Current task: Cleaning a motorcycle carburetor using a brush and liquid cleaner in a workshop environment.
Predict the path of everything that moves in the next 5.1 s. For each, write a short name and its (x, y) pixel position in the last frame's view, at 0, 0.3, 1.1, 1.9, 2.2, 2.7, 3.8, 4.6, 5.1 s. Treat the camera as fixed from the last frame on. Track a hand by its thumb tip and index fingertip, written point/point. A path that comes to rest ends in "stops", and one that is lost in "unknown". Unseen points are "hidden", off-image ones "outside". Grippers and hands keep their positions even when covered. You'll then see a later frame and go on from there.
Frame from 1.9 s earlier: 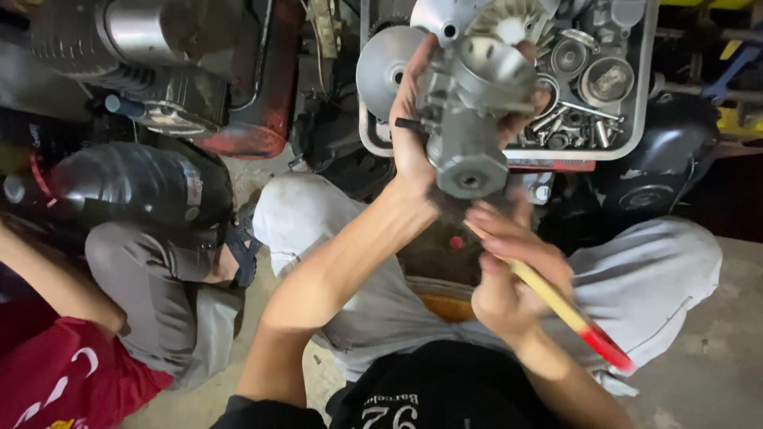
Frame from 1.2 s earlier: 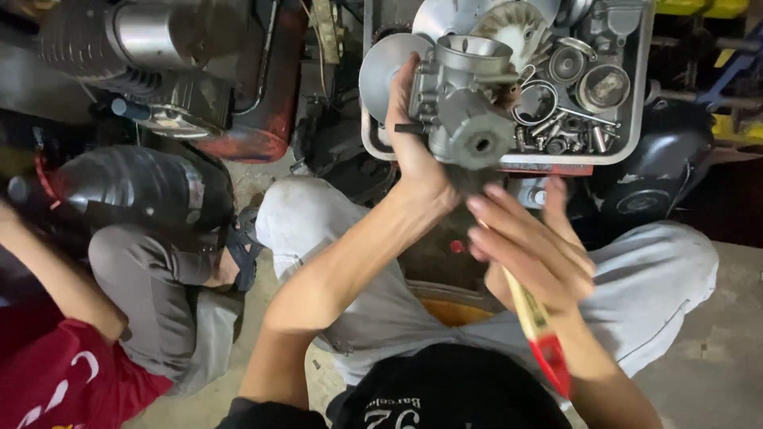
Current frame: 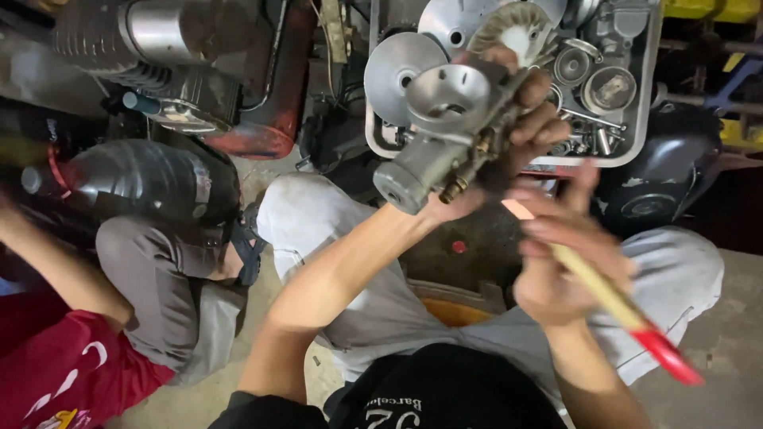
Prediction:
gray metal carburetor: (453, 131) (450, 134) (450, 124) (560, 188) (548, 222) (567, 214) (536, 242) (546, 254) (564, 192)
wooden paintbrush with red tip: (578, 268) (594, 273) (577, 262) (652, 297) (678, 309) outside (748, 257) outside (735, 233)
left hand: (457, 86)/(494, 69) (487, 105)/(519, 73) (482, 144)/(527, 76) (521, 111)/(562, 114) (544, 142)/(579, 160) (564, 150)/(565, 152) (574, 256)/(601, 155) (585, 269)/(612, 180) (580, 198)/(589, 157)
right hand: (519, 230)/(530, 227) (550, 252)/(562, 228) (511, 222)/(520, 216) (686, 236)/(674, 229) (668, 364)/(697, 336) outside/(761, 191) (707, 237)/(735, 216) (731, 256)/(762, 227) (714, 228)/(737, 212)

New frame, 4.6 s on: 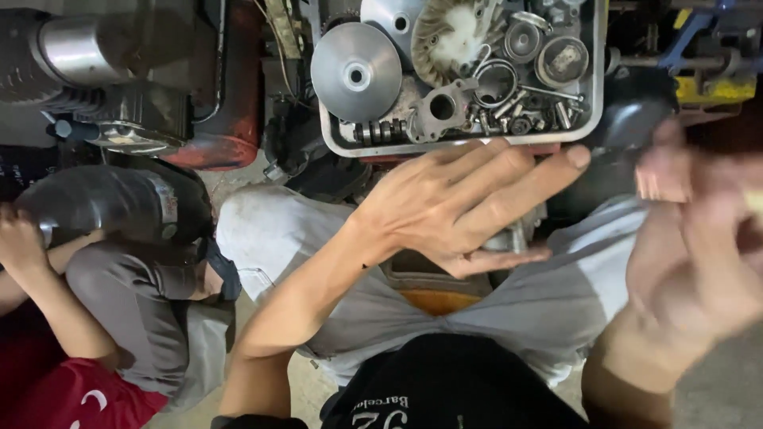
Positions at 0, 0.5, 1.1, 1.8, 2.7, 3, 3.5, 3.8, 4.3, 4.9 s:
gray metal carburetor: (507, 238) (511, 174) (490, 161) (458, 135) (435, 116) (437, 109) (417, 132) (417, 138) (417, 166) (427, 190)
wooden paintbrush with red tip: (721, 193) (691, 193) (653, 292) (635, 292) (518, 294) (611, 291) (543, 264) (530, 261) (672, 253) (667, 280)
left hand: (549, 247)/(559, 155) (527, 178)/(531, 134) (470, 102)/(484, 98) (405, 93)/(419, 51) (374, 78)/(408, 67) (382, 81)/(415, 67) (391, 91)/(463, 83) (409, 127)/(464, 112) (433, 76)/(454, 105) (408, 81)/(453, 122)
right hand: (690, 217)/(716, 184) (670, 190)/(692, 171) (606, 261)/(615, 255) (609, 257)/(567, 197) (470, 261)/(472, 258) (548, 269)/(555, 256) (487, 247)/(495, 232) (479, 237)/(486, 229) (604, 249)/(637, 225) (716, 278)/(707, 236)

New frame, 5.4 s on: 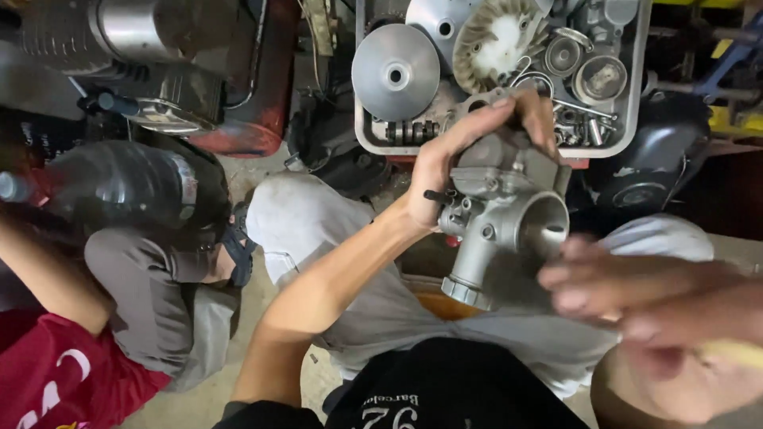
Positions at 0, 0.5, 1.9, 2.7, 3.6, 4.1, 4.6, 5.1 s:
gray metal carburetor: (498, 209) (492, 205) (495, 170) (513, 157) (554, 139) (537, 133) (534, 120) (485, 105)
wooden paintbrush with red tip: (680, 340) (686, 204) (631, 288) (678, 249) outside (571, 286) (722, 262) (598, 281)
left hand: (504, 107)/(533, 148) (495, 101)/(535, 134) (468, 84)/(487, 103) (449, 110)/(468, 86) (492, 112)/(554, 107) (497, 111)/(526, 95) (475, 103)/(496, 64) (425, 84)/(464, 62)
right hand: (616, 325)/(644, 316) (673, 214)/(675, 184) (562, 284)/(560, 257) (653, 245)/(669, 217) (742, 114)/outside (539, 254)/(545, 241) (689, 246)/(704, 234) (552, 254)/(561, 233)

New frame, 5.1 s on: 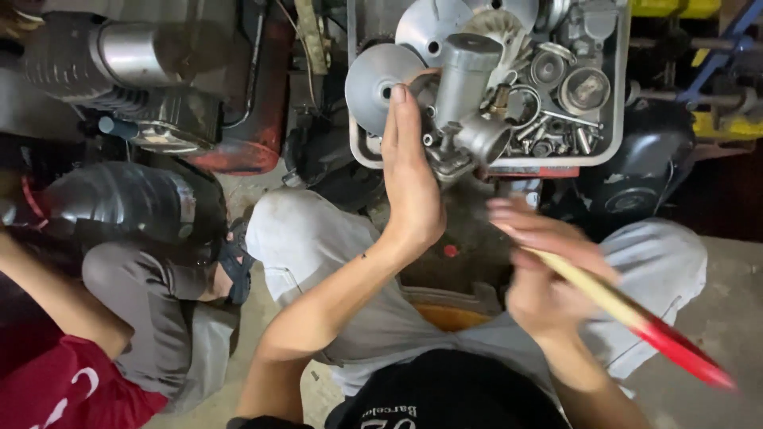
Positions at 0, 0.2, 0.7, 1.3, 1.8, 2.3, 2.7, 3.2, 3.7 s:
gray metal carburetor: (463, 113) (470, 125) (459, 124) (457, 133) (457, 125) (447, 120) (449, 128) (423, 126) (453, 135)
wooden paintbrush with red tip: (578, 276) (622, 269) (587, 287) (636, 298) (661, 266) (601, 262) (534, 295) (541, 297) (555, 265)
left hand: (403, 96)/(440, 73) (421, 91)/(485, 104) (419, 97)/(484, 105) (431, 107)/(491, 100) (417, 120)/(445, 127) (418, 134)/(444, 134) (428, 128)/(456, 124) (404, 118)/(442, 81) (394, 116)/(436, 108)
right hand: (533, 253)/(541, 232) (564, 231)/(587, 219) (522, 254)/(537, 244) (574, 284)/(592, 256) (612, 253)/(640, 236) (546, 240)/(559, 234) (481, 269)/(493, 253) (478, 268)/(485, 252) (521, 237)/(515, 222)

